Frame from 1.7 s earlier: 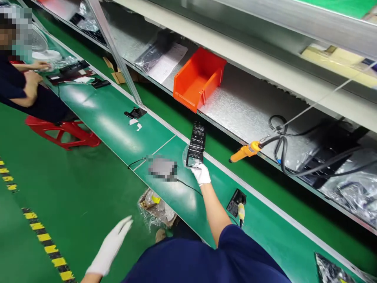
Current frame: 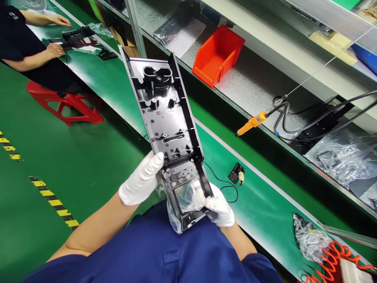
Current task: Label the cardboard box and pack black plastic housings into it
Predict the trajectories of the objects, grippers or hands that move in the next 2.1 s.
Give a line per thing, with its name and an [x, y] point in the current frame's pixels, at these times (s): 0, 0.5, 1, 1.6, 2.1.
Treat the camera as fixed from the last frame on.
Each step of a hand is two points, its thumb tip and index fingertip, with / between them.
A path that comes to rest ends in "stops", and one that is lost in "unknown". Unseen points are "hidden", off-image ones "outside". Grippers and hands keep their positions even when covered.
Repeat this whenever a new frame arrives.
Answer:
black plastic housing: [169, 138] [165, 136] [168, 138] [174, 146] [173, 144]
clear plastic bag: [184, 203] [189, 206] [189, 205] [191, 203] [192, 203]
right hand: [204, 203]/[191, 186] [209, 206]/[194, 189] stops

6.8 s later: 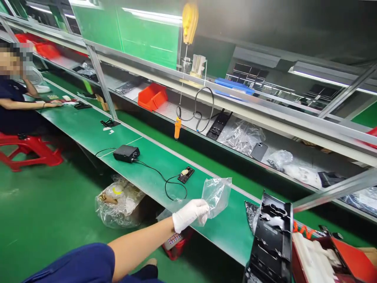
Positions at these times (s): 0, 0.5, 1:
black plastic housing: hidden outside [323, 275]
clear plastic bag: [215, 197] [228, 186] [239, 181]
left hand: [210, 209]/[206, 215] [225, 195]/[222, 199] [244, 194]/[245, 192]

